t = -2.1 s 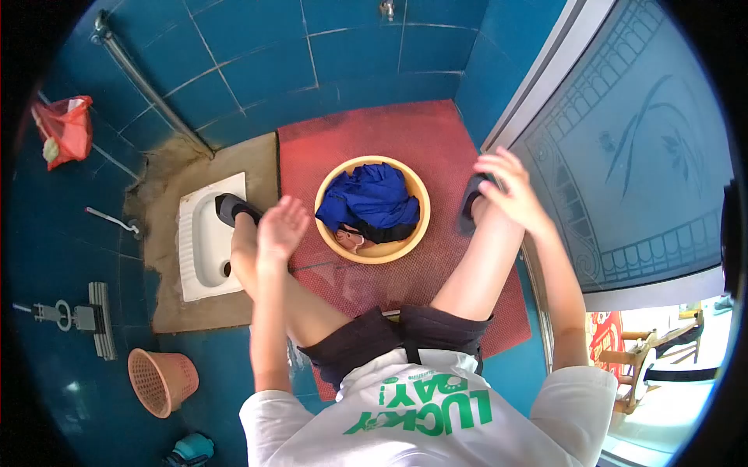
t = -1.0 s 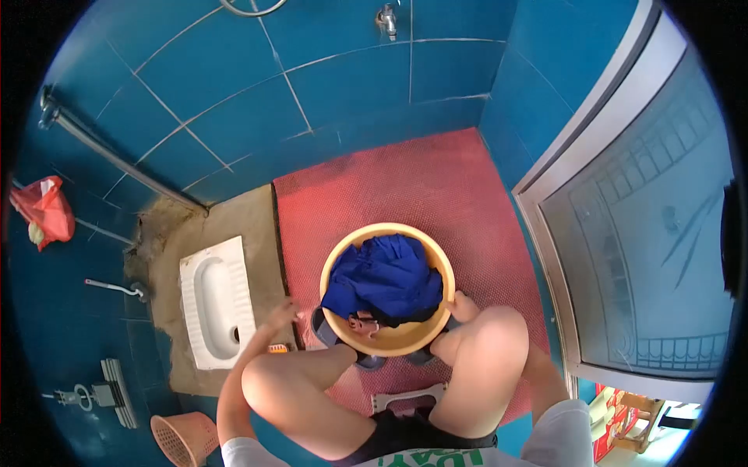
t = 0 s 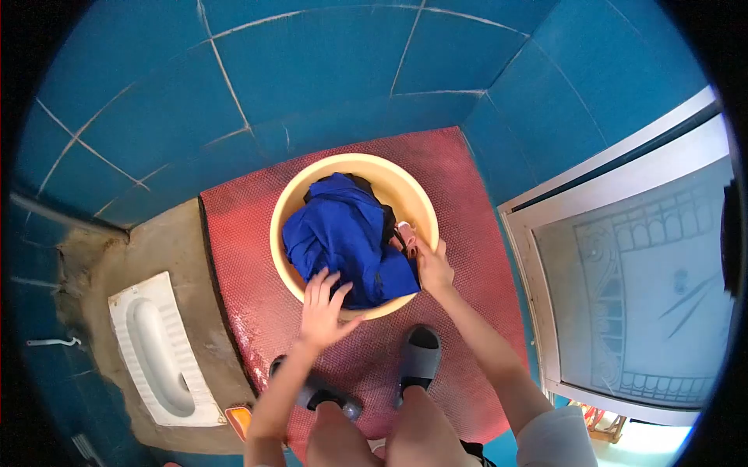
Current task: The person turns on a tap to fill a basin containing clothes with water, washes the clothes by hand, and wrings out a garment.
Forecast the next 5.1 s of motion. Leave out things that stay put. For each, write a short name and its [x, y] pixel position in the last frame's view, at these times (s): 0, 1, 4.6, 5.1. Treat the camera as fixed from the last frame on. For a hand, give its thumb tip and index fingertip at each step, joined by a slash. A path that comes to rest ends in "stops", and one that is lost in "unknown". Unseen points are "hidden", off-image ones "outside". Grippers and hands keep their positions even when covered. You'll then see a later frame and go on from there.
yellow plastic basin with clothes: [354, 236] [347, 224] [353, 217] [348, 223]
left hand: [359, 317]/[350, 286] [347, 312]/[352, 292] [364, 295]/[362, 279] [366, 296]/[370, 266]
right hand: [420, 258]/[420, 238] outside outside [426, 206]/[445, 188]

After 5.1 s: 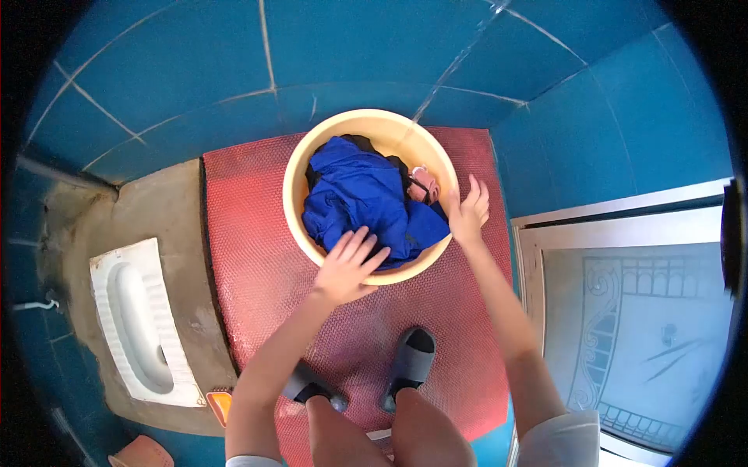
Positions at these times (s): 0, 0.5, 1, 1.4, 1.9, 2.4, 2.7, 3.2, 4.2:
left hand: [373, 284]/[383, 250] [297, 205]/[279, 193] [301, 199]/[285, 201] stops
right hand: [451, 192]/[474, 175] [448, 207]/[460, 200] stops

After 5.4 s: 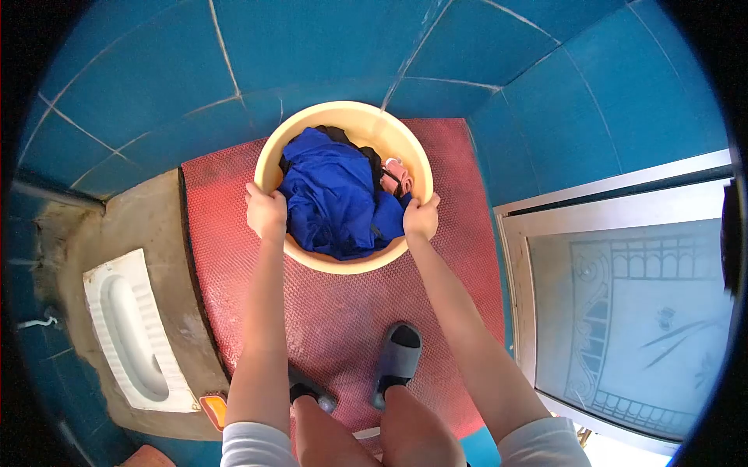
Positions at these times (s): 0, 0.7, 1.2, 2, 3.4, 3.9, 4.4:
left hand: [271, 193]/[256, 191] [271, 192]/[256, 190] [270, 191]/[256, 191] [261, 182]/[256, 189] [268, 192]/[256, 188] [267, 203]/[251, 184] [268, 211]/[250, 190]

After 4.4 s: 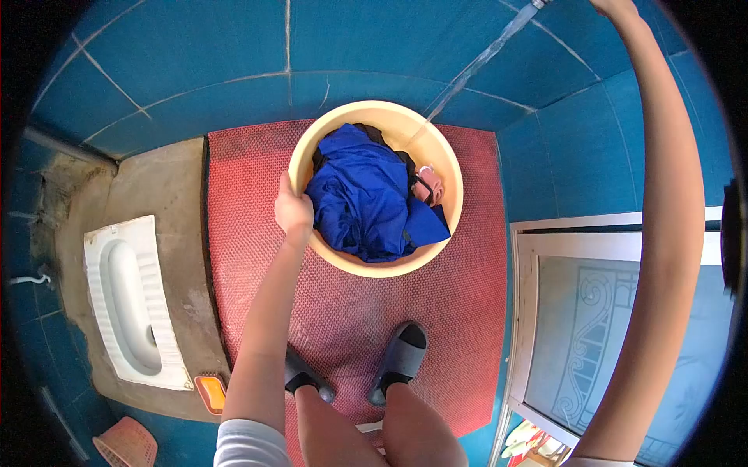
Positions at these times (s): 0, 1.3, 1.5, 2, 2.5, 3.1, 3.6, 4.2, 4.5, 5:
right hand: outside [544, 49]/[556, 22] [444, 194]/[466, 175] [445, 213]/[463, 204] stops

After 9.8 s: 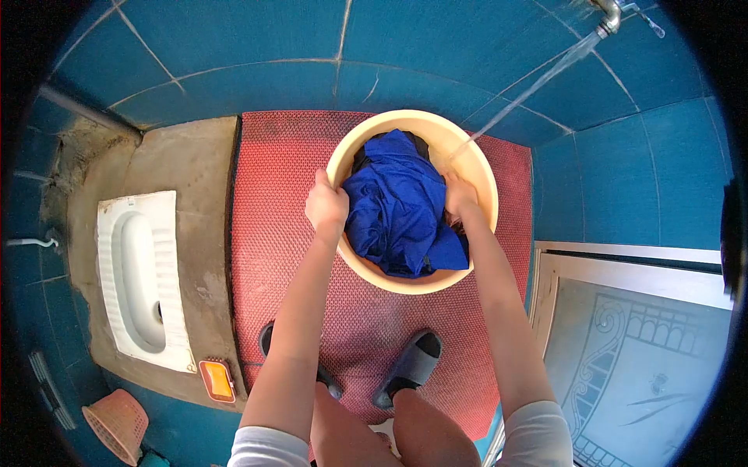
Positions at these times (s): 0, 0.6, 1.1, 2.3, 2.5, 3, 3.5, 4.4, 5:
right hand: [448, 192]/[441, 170] [449, 200]/[443, 175] [449, 198]/[444, 174] [449, 198]/[443, 173] [451, 208]/[444, 174] [451, 206]/[443, 168] [449, 193]/[443, 172] [450, 208]/[443, 171] [450, 203]/[443, 174]

